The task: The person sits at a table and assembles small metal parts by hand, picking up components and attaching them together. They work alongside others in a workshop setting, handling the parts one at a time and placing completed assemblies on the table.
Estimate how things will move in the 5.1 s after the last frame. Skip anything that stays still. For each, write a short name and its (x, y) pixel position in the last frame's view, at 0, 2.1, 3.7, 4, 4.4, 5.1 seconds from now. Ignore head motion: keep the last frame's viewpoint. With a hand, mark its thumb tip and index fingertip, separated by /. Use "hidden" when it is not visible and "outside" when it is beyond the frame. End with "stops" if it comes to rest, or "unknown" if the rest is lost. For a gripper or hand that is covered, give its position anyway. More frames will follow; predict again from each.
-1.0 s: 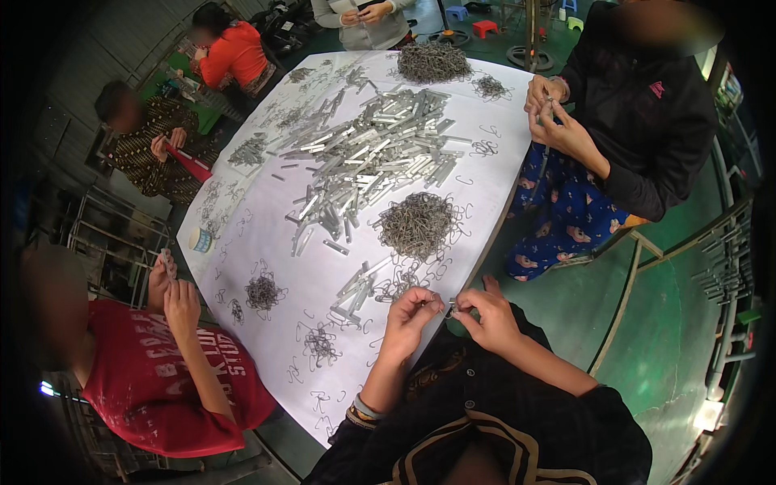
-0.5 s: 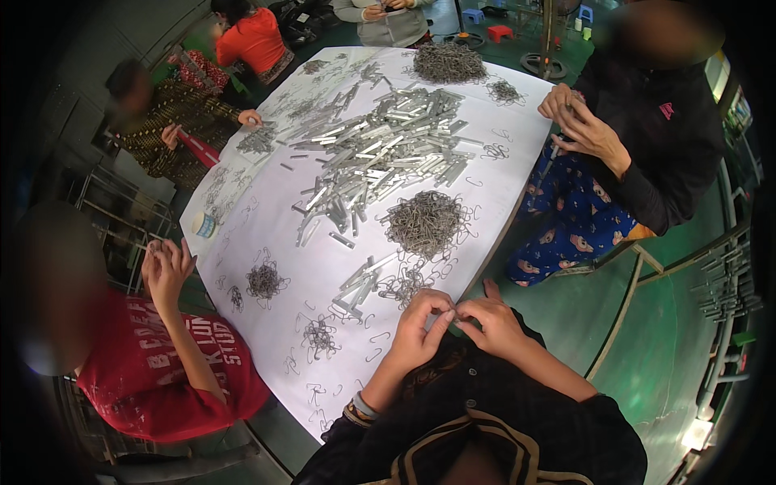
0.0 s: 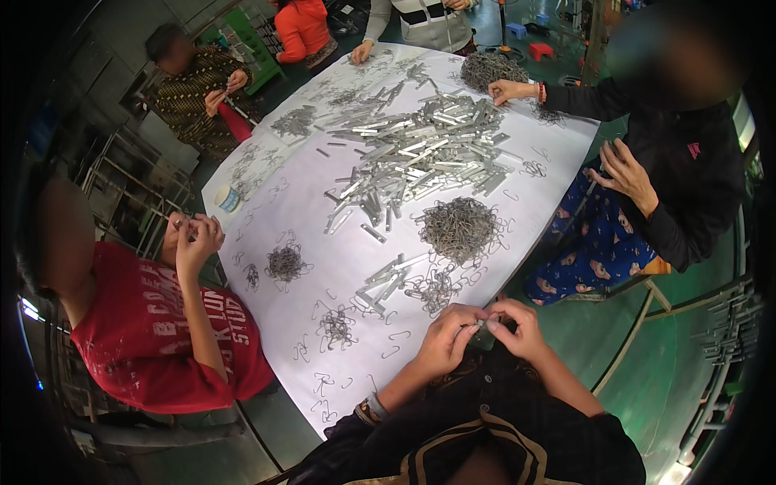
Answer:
chain of linked metal strips: (483, 324) (509, 292) (508, 321) (506, 321) (494, 317) (503, 321)
left hand: (475, 327)/(473, 323) (505, 325)/(501, 318) (503, 335)/(499, 328) (500, 337)/(497, 330) (496, 336)/(492, 331) (489, 329)/(487, 323)
right hand: (488, 326)/(491, 314) (510, 299)/(512, 294) (512, 327)/(514, 319) (509, 329)/(511, 323) (504, 329)/(505, 319) (511, 329)/(513, 321)

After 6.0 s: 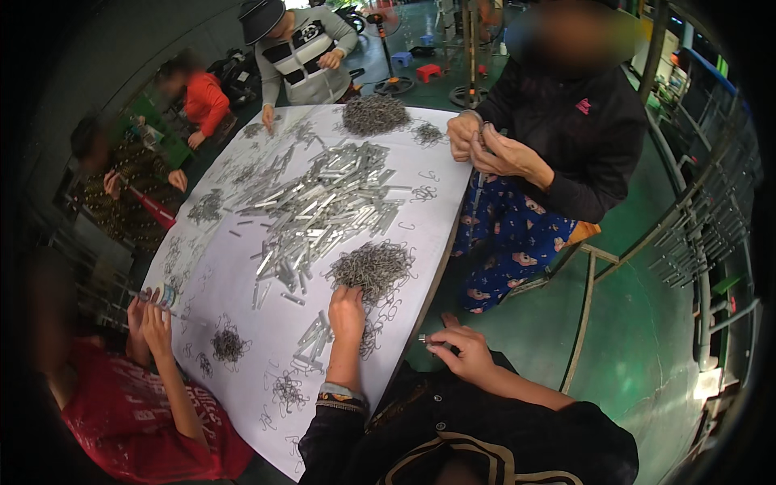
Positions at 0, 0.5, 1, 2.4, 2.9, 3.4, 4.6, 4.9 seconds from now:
chain of linked metal strips: (424, 339) (423, 340) (423, 340) (421, 343) (426, 348) (413, 356) (406, 358) (417, 355)
flat metal strip: hidden hidden hidden hidden hidden hidden (398, 322) (417, 329)
small wire hook: hidden hidden (342, 296) (407, 333) (419, 346) hidden hidden hidden
left hand: (361, 294)/(361, 290) (361, 299)/(359, 298) (345, 304)/(344, 297) (406, 340)/(404, 336) (417, 347)/(415, 343) (426, 375)/(424, 370) (405, 359)/(402, 357) (415, 357)/(409, 354)
right hand: (433, 348)/(434, 340) (432, 350)/(431, 341) (431, 350)/(431, 341) (428, 348)/(428, 343) (429, 354)/(429, 346) (383, 334)/(374, 325) (391, 325)/(386, 321) (415, 331)/(405, 325)

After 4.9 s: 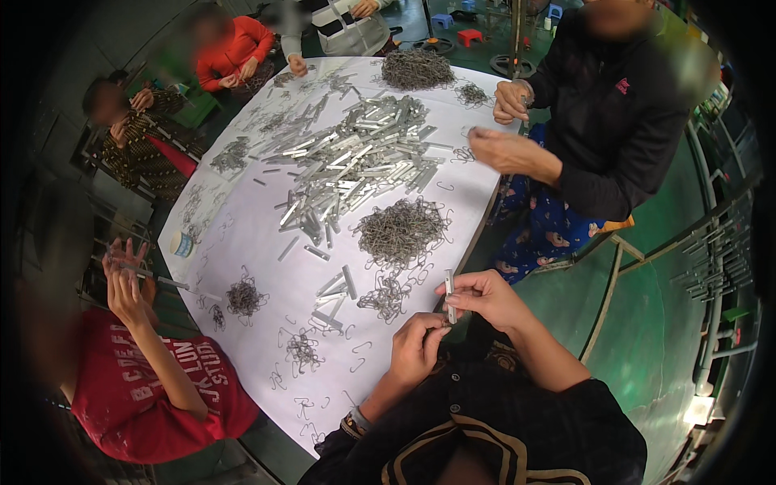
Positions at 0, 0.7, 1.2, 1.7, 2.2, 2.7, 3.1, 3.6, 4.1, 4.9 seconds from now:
chain of linked metal strips: (446, 325) (450, 326) (455, 330) (456, 319) (468, 296) (475, 281) (457, 300) (450, 303) (452, 308) (456, 315)
small wire hook: hidden hidden hidden hidden hidden hidden (400, 286) (441, 293) (445, 295) hidden
left hand: (444, 327)/(438, 324) (450, 327)/(443, 324) (455, 327)/(446, 325) (452, 324)/(445, 320) (411, 267)/(410, 268) (408, 263)/(407, 262) (402, 279)/(403, 279) (439, 296)/(437, 293) (441, 298)/(439, 296) (448, 323)/(448, 316)
right hand: (448, 300)/(438, 292) (452, 304)/(446, 291) (463, 299)/(456, 291) (461, 308)/(456, 298) (471, 296)/(469, 285) (479, 281)/(478, 270) (463, 294)/(461, 284) (453, 302)/(455, 294) (451, 307)/(451, 299) (454, 326)/(451, 314)

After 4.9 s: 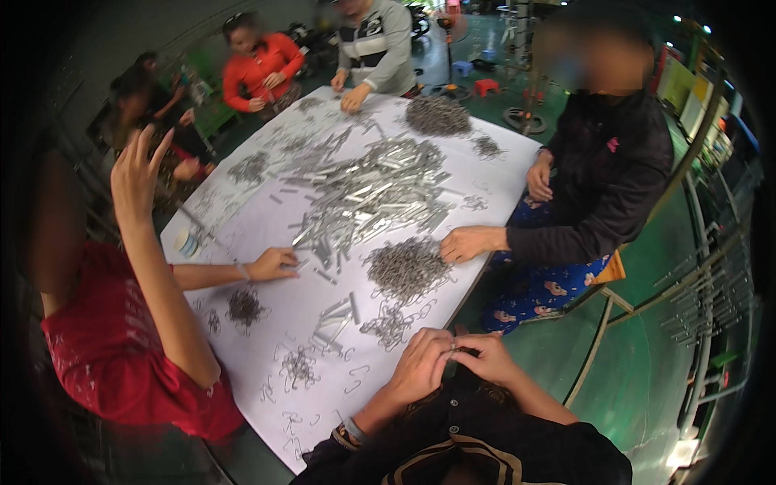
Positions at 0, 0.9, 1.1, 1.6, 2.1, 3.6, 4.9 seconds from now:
chain of linked metal strips: (455, 347) hidden hidden (438, 351) (442, 351) (449, 346) (453, 340)
flat metal strip: hidden (337, 307) (337, 307) (427, 311) (444, 324) (453, 336) hidden
left hand: (448, 352)/(449, 345) (449, 381)/(450, 375) (448, 379)/(449, 372) (442, 364)/(443, 359) (439, 353)/(439, 349) (437, 348)/(436, 342) (377, 311)/(379, 308)
right hand: (451, 357)/(449, 346) (362, 311)/(357, 308) (367, 307)/(364, 307) (427, 311)/(425, 305) (445, 329)/(446, 317) (456, 342)/(458, 335) (457, 340)/(459, 332)

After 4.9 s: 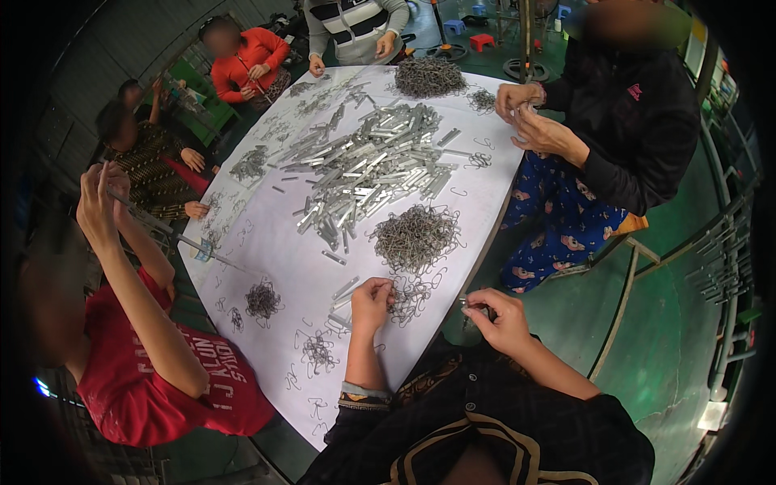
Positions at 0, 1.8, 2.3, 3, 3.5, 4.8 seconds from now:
chain of linked metal strips: (464, 310) (440, 312) (475, 294) (711, 170) hidden hidden
small wire hook: (393, 286) (435, 306) hidden hidden hidden hidden
left hand: (389, 286)/(390, 283) (433, 307)/(433, 304) (437, 310)/(437, 300) (454, 326)/(453, 320) (451, 324)/(451, 317) (446, 325)/(445, 320)
right hand: (468, 310)/(470, 302) (447, 325)/(447, 314) (473, 304)/(475, 295) (720, 147)/(708, 143) unknown

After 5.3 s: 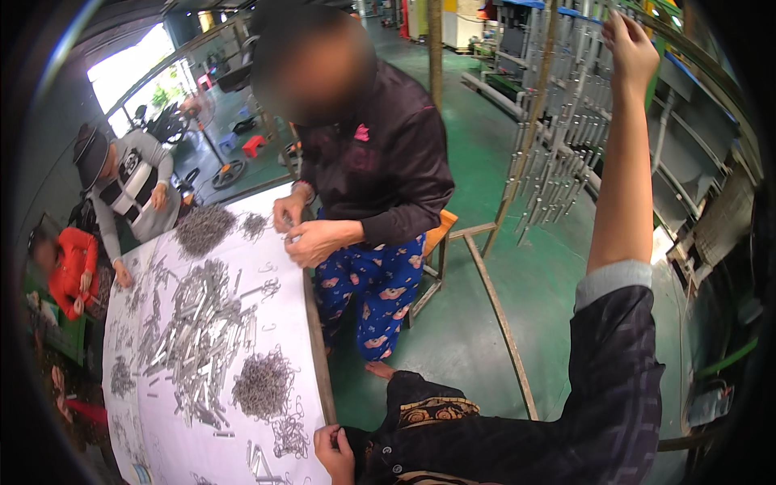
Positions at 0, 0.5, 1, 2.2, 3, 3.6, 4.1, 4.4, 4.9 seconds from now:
flat metal strip: hidden hidden hidden (299, 404) (303, 452) (297, 459) (290, 476) (298, 476) (291, 458)
flat metal strip: hidden hidden hidden hidden hidden (263, 469) (263, 469) (256, 461) (258, 443)
small wire hook: hidden hidden hidden (265, 446) (284, 454) (288, 461) hidden hidden hidden
left hand: (340, 435)/(337, 432) (335, 432)/(332, 429) (275, 444)/(273, 443) (266, 448)/(267, 449) (285, 459)/(284, 458) (287, 464)/(286, 463) (297, 482)/(291, 483) (303, 481)/(298, 482) (299, 461)/(294, 462)
right hand: (602, 11)/(599, 12) (384, 317)/(379, 315) (300, 410)/(293, 404) (297, 408)/(288, 399) (299, 447)/(300, 456) (304, 455)/(309, 464) (270, 453)/(264, 451) (270, 450)/(267, 449) (270, 442)/(268, 432)

